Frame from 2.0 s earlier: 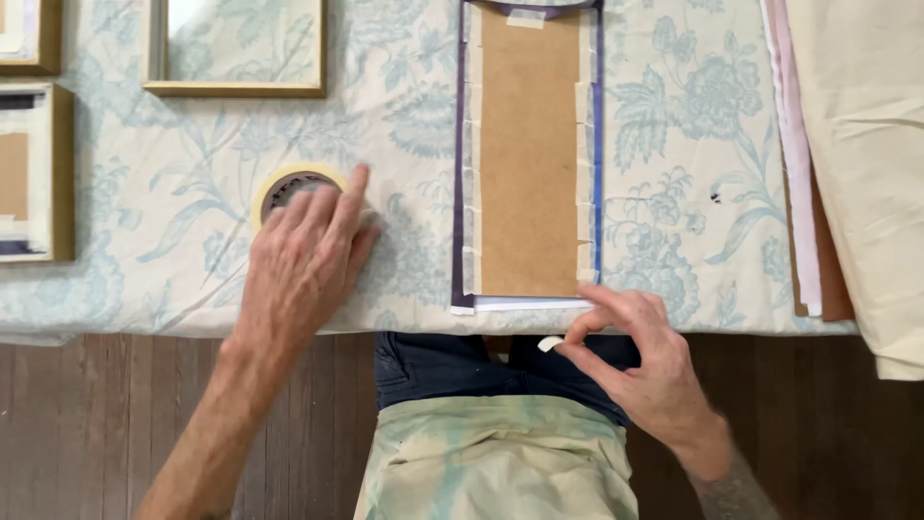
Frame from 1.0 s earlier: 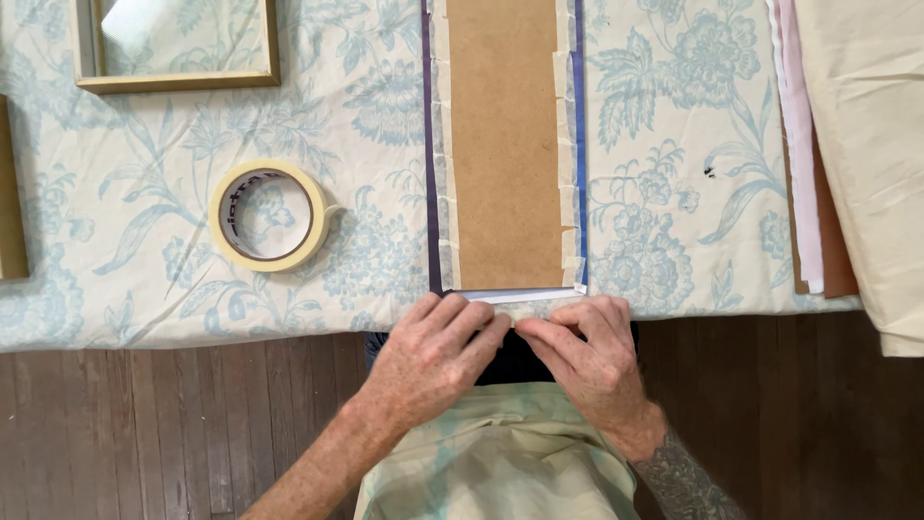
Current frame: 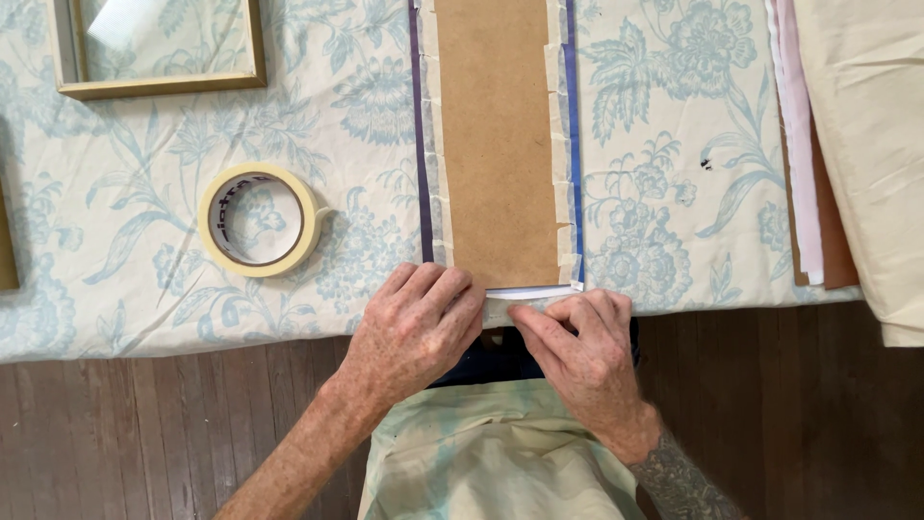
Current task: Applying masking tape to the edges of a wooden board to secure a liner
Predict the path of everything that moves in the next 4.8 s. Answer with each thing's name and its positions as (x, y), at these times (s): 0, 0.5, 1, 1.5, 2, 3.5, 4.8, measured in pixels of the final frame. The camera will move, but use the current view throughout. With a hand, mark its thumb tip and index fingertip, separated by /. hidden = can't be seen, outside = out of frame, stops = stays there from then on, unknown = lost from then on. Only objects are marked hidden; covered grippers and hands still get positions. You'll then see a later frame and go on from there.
small piece of masking tape: (501, 309) (500, 308) (501, 308) (506, 305) (505, 300) (513, 298) (507, 286)
left hand: (480, 291)/(472, 292) (479, 291)/(473, 293) (478, 295)/(470, 298) (482, 305)/(496, 290) (484, 308)/(492, 295) (506, 296)/(503, 289) (491, 283)/(479, 287)
right hand: (520, 313)/(515, 310) (519, 309)/(514, 305) (520, 308)/(516, 301) (519, 310)/(517, 303) (529, 309)/(514, 297) (528, 292)/(525, 288) (517, 284)/(532, 282)

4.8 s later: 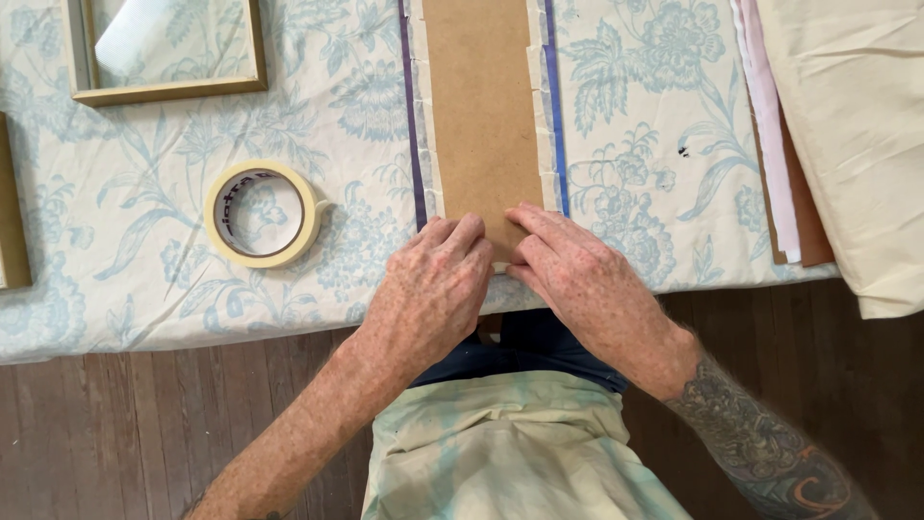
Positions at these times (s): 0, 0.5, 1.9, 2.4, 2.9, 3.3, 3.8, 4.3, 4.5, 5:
left hand: (485, 266)/(473, 271) (487, 274)/(474, 266) (486, 262)/(477, 254) (490, 248)/(472, 247) (485, 218)/(465, 224) (491, 234)/(473, 234) (490, 241)/(476, 236) (330, 269)/(301, 215) (322, 260)/(295, 213) (312, 251)/(313, 206)
right hand: (509, 266)/(524, 263) (512, 267)/(526, 262) (513, 269)/(529, 264) (517, 265)/(521, 253) (521, 239)/(524, 230) (503, 252)/(519, 232) (522, 249)/(525, 229) (432, 245)/(406, 196) (335, 237)/(315, 183) (319, 232)/(306, 206)

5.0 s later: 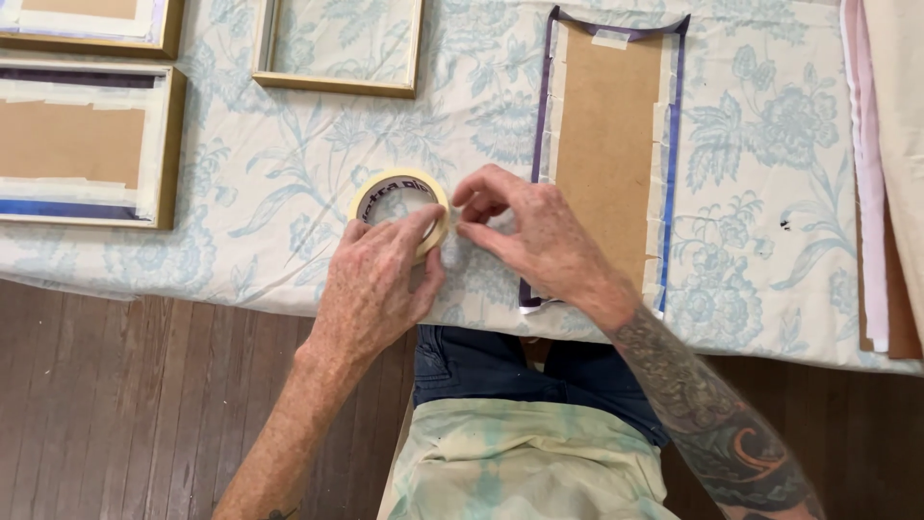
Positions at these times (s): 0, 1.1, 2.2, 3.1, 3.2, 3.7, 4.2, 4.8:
roll of masking tape: (400, 214) (381, 232) (375, 208) stops
small piece of masking tape: hidden (422, 219) (646, 333) (641, 337) (644, 331) (639, 315) (641, 311) (636, 307)
left hand: (435, 247)/(447, 207) (415, 237)/(421, 237) (635, 324)/(633, 329) (640, 300)/(629, 302) (636, 301)/(628, 302) (623, 317)/(619, 304) (625, 308)/(614, 309) (606, 312)/(617, 299)
right hand: (452, 231)/(447, 205) (420, 251)/(432, 222) (648, 338)/(653, 334) (651, 340)/(658, 342) (649, 336)/(656, 338) (642, 315)/(663, 318) (650, 310)/(664, 315) (646, 308)/(664, 302)

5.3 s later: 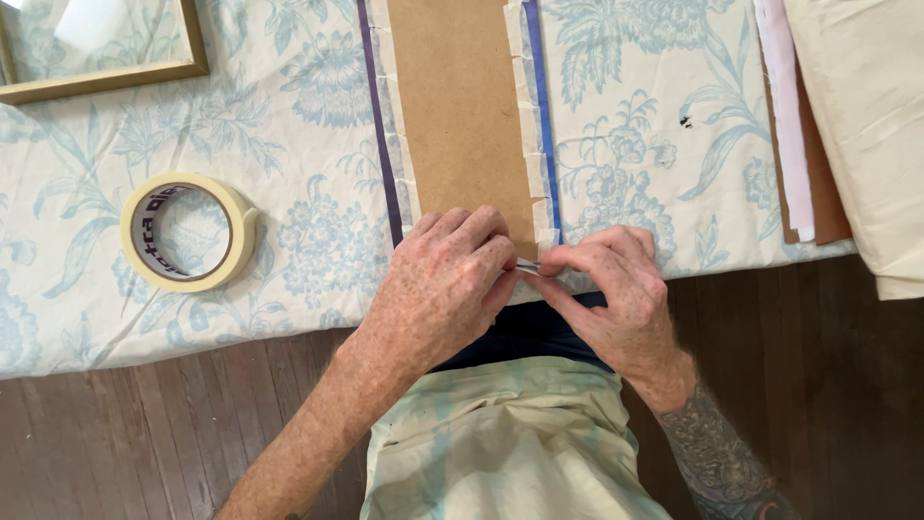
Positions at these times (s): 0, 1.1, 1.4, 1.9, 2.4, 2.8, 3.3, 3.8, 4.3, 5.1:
left hand: (512, 272)/(496, 272) (525, 262)/(513, 260) (524, 262)/(514, 257) (533, 255)/(527, 252) (531, 254)/(527, 254) (533, 256)/(525, 253) (514, 248)/(516, 247) (514, 280)/(511, 259) (515, 270)/(513, 243) (504, 269)/(508, 263)

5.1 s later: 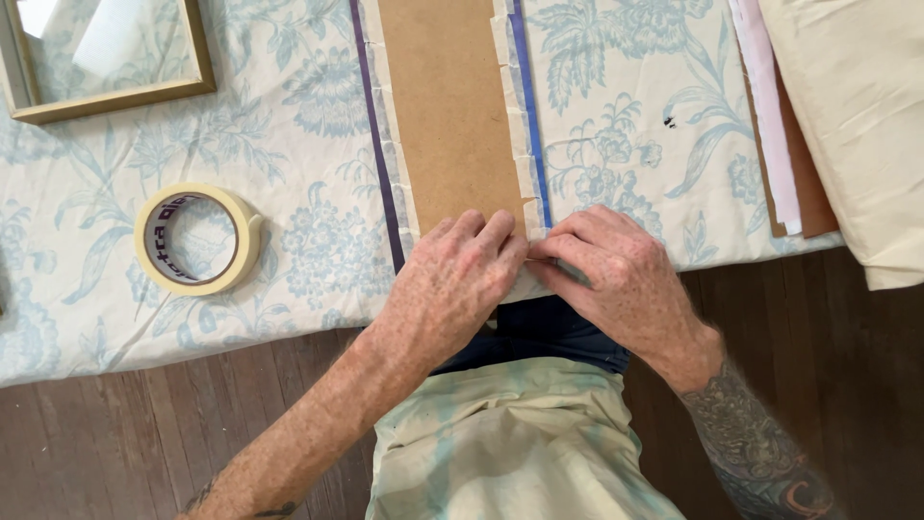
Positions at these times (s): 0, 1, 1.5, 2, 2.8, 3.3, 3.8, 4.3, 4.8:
left hand: (498, 266)/(501, 260) (504, 257)/(498, 254) (512, 244)/(497, 212) (503, 242)/(499, 230) (510, 254)/(505, 223) (502, 248)/(501, 219) (506, 259)/(507, 216) (509, 253)/(498, 227) (507, 220)/(477, 213)
right hand: (534, 259)/(536, 255) (522, 266)/(537, 254) (517, 266)/(540, 249) (513, 263)/(527, 244) (517, 249)/(524, 234) (518, 257)/(542, 256) (513, 257)/(534, 244) (515, 256)/(547, 252) (521, 254)/(536, 229)

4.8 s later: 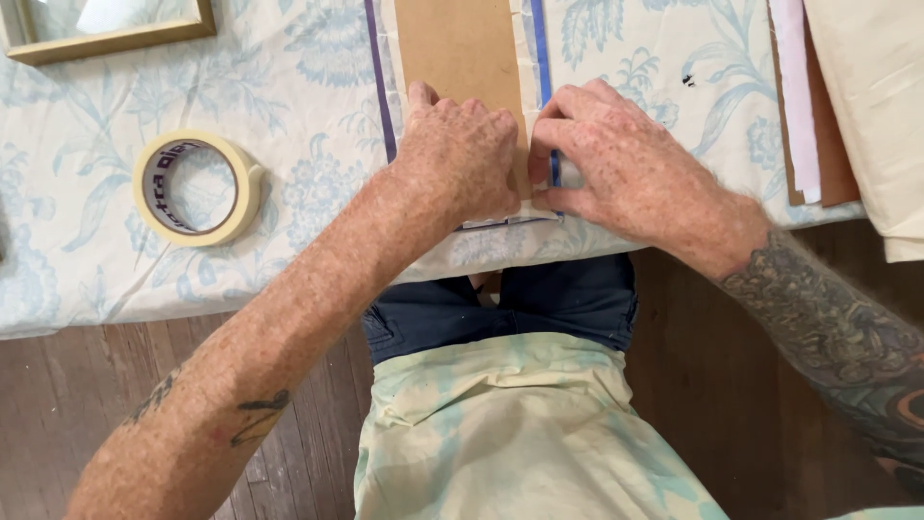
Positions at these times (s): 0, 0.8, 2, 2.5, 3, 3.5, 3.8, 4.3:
roll of masking tape: (195, 188) (195, 188) (195, 188) (219, 205) (221, 218) (227, 220) (219, 186) (245, 181)
small piece of masking tape: hidden hidden hidden hidden (282, 206) (294, 199) (395, 226) (563, 271)
left hand: (517, 175)/(486, 168) (528, 192)/(490, 199) (241, 237)/(207, 196) (261, 245)/(242, 212) (271, 247)/(259, 180) (297, 207)/(302, 205) (256, 179)/(255, 179) (384, 209)/(342, 154)
right hand: (531, 208)/(548, 181) (538, 211)/(545, 180) (538, 206)/(514, 176) (290, 227)/(254, 146) (297, 207)/(277, 173) (292, 206)/(279, 193) (259, 254)/(243, 249) (566, 281)/(576, 278)

